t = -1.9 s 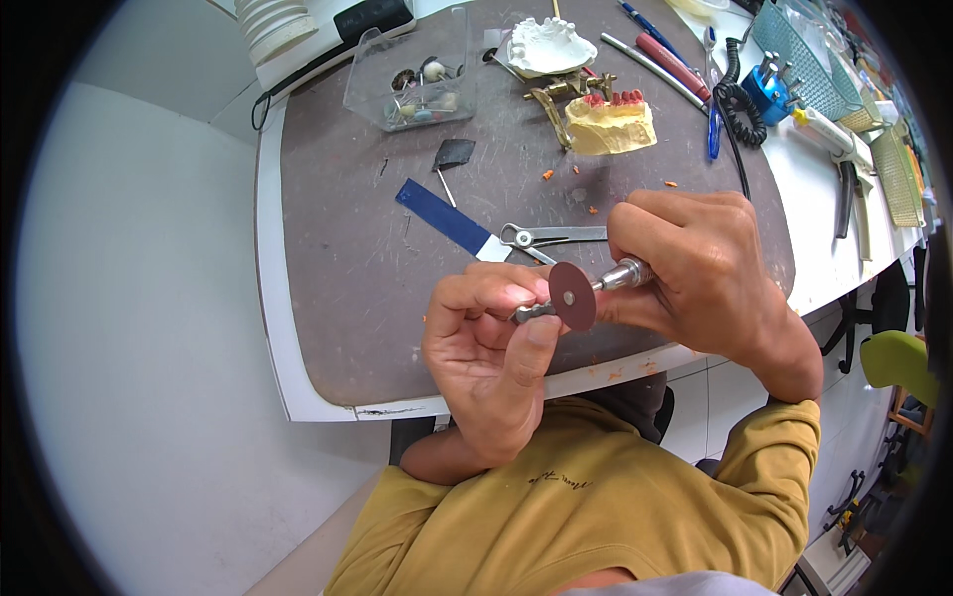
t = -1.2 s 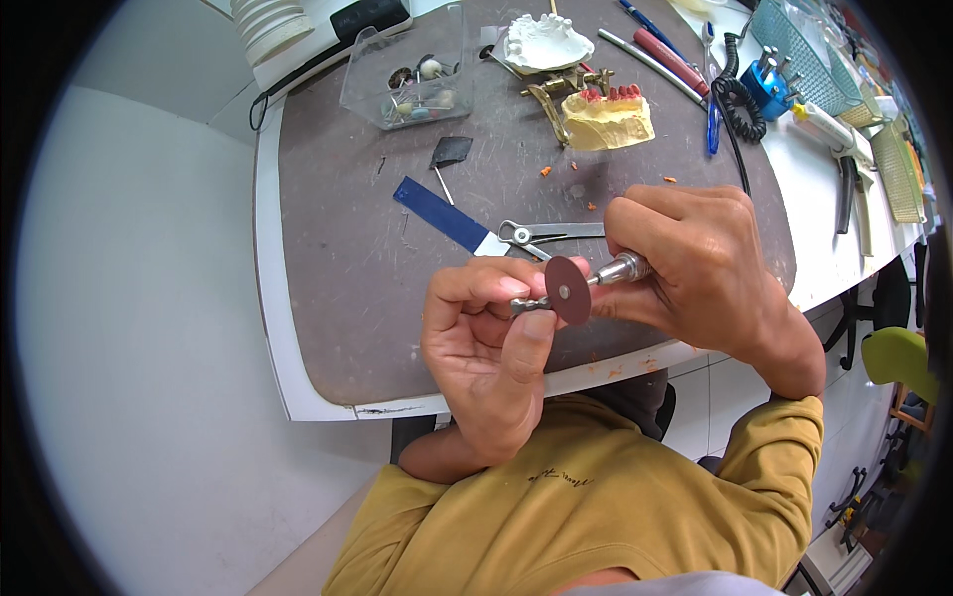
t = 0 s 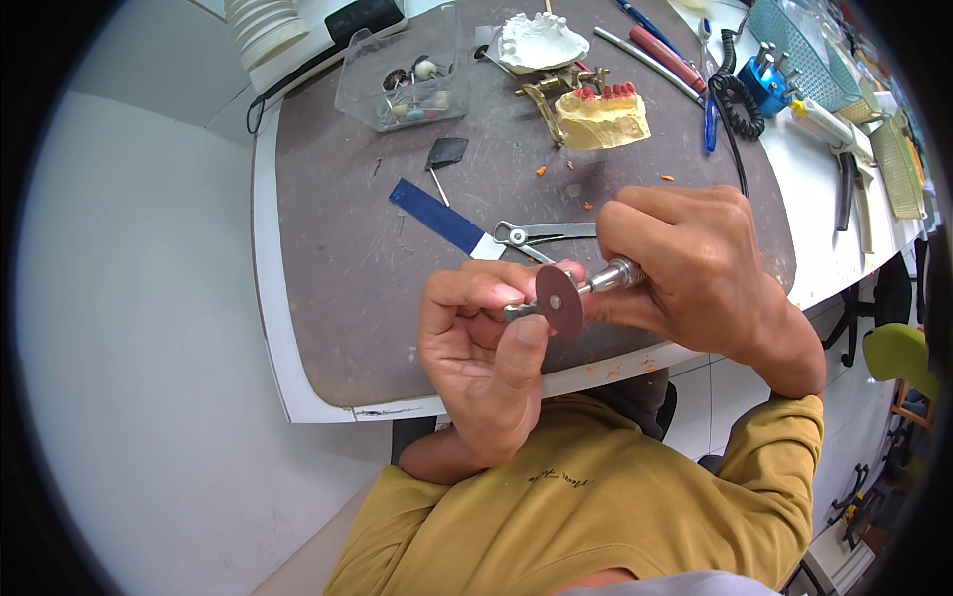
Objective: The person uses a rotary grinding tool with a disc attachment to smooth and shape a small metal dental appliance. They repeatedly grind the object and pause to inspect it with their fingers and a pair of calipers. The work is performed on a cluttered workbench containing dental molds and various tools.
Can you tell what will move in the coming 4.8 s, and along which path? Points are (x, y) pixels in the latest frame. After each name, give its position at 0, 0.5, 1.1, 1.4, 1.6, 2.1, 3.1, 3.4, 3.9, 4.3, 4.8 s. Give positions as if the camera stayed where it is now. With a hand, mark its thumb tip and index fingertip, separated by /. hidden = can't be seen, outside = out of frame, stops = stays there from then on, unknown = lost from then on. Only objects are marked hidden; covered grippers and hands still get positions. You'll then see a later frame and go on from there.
rotary grinding tool with disc: (628, 271) (630, 269) (627, 274) (625, 274) (631, 269) (629, 275) (627, 275) (625, 273) (630, 272) (644, 266) (735, 136)
small metal dental bridge: (527, 310) (529, 307) (527, 311) (526, 311) (528, 305) (529, 310) (529, 309) (527, 305) (531, 306) (527, 288) (514, 299)
left hand: (540, 324)/(493, 296) (539, 325)/(492, 290) (538, 329)/(499, 294) (541, 323)/(493, 292) (536, 323)/(491, 290) (541, 335)/(506, 289) (539, 336)/(509, 289) (539, 330)/(504, 286) (542, 325)/(496, 290) (530, 313)/(483, 284) (514, 319)/(486, 276)
right hand: (578, 317)/(639, 259) (577, 313)/(642, 258) (576, 320)/(638, 261) (577, 320)/(639, 261) (580, 310)/(644, 256) (576, 320)/(640, 261) (574, 317)/(639, 261) (575, 310)/(641, 260) (579, 305)/(642, 259) (586, 293)/(651, 243) (735, 148)/(736, 123)

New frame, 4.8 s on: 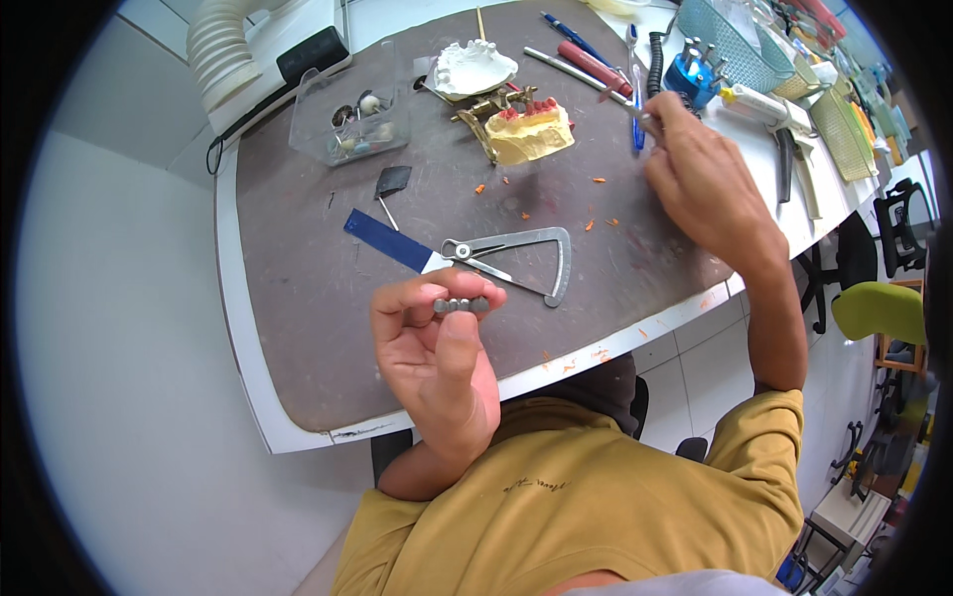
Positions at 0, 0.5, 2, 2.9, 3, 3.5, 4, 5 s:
rotary grinding tool with disc: (658, 131) (660, 123) (678, 205) stops
small metal dental bridge: (462, 305) (471, 293) (424, 299) (436, 305) stops
metal calipers: (520, 255) (520, 255) (561, 281) (537, 339) (541, 335) (536, 296) (534, 294) (521, 292)
left hand: (464, 324)/(435, 288) (466, 311)/(440, 280) (426, 313)/(394, 266) (425, 320)/(414, 299) (426, 318)/(415, 297) (426, 324)/(412, 303) (420, 322)/(413, 302) (419, 322)/(411, 305)
right hand: (663, 143)/(662, 119) (658, 133)/(655, 104) (546, 303)/(557, 268) (507, 301)/(545, 356) (513, 301)/(547, 353) (527, 332)/(479, 252) (528, 327)/(477, 274) (508, 328)/(465, 270)

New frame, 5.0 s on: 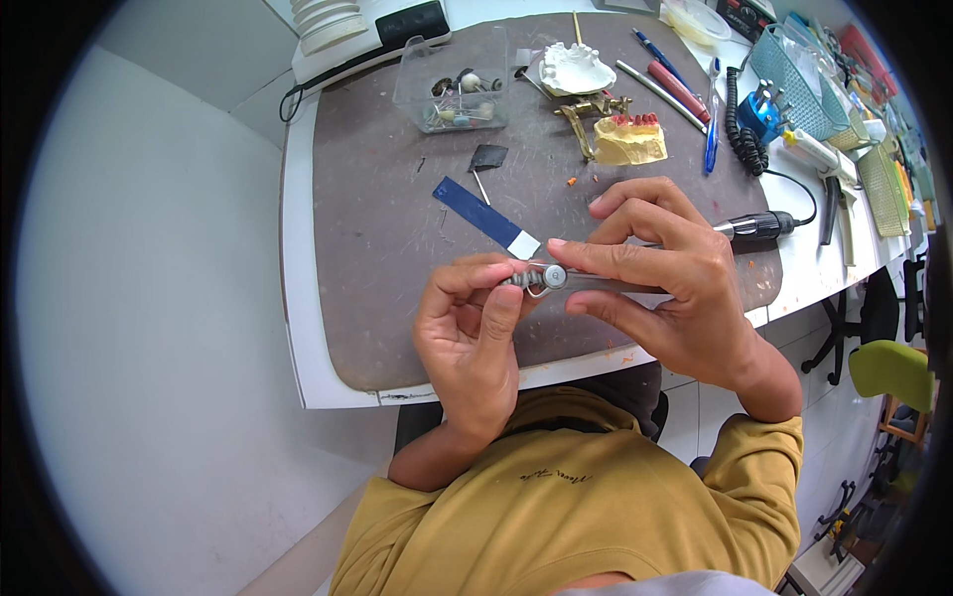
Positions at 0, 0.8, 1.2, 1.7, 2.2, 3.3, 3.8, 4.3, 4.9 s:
small metal dental bridge: (524, 279) (526, 282) (524, 284) (505, 281) (504, 281) (515, 305) (512, 305) (498, 293) (509, 291)
left hand: (507, 290)/(501, 273) (511, 298)/(500, 277) (508, 298)/(498, 276) (488, 294)/(482, 270) (488, 297)/(476, 273) (503, 322)/(479, 299) (498, 322)/(477, 297) (496, 313)/(468, 281) (504, 315)/(479, 289)
right hand: (585, 310)/(563, 248) (588, 304)/(564, 239) (585, 305)/(563, 239) (608, 291)/(584, 165) (602, 296)/(638, 127) (597, 330)/(606, 250) (597, 332)/(603, 246) (586, 310)/(643, 157) (593, 317)/(593, 240)

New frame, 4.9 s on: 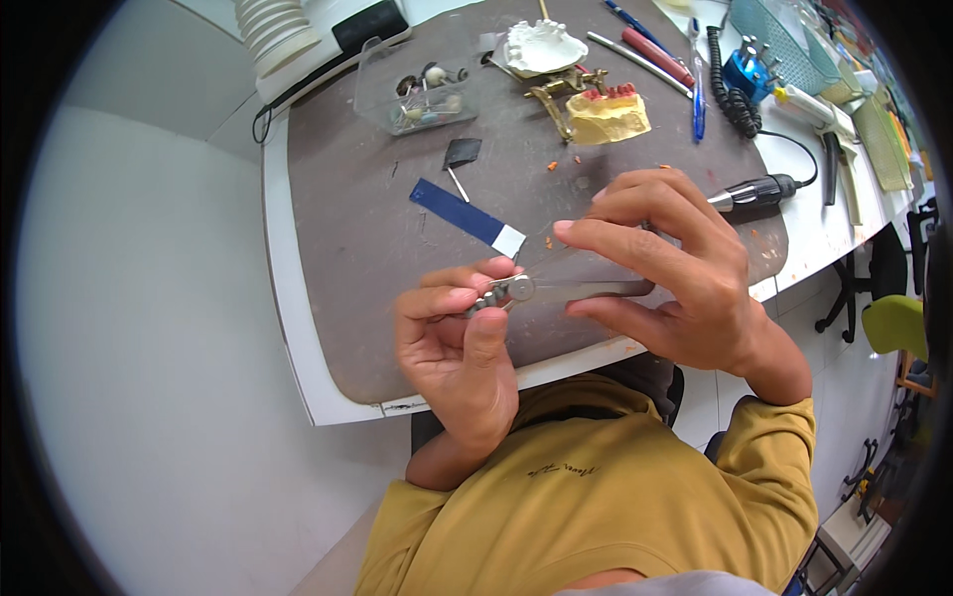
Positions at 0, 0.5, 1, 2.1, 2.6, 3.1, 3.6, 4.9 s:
left hand: (491, 321)/(461, 296) (508, 330)/(472, 305) (505, 322)/(471, 297) (482, 317)/(457, 292) (484, 318)/(458, 297) (480, 315)/(448, 291) (486, 318)/(456, 299) (514, 317)/(474, 285)
right hand: (588, 310)/(576, 230) (595, 309)/(587, 235) (593, 304)/(584, 222) (586, 309)/(579, 235) (587, 312)/(581, 235) (579, 301)/(593, 140) (582, 306)/(567, 196) (593, 301)/(584, 222)

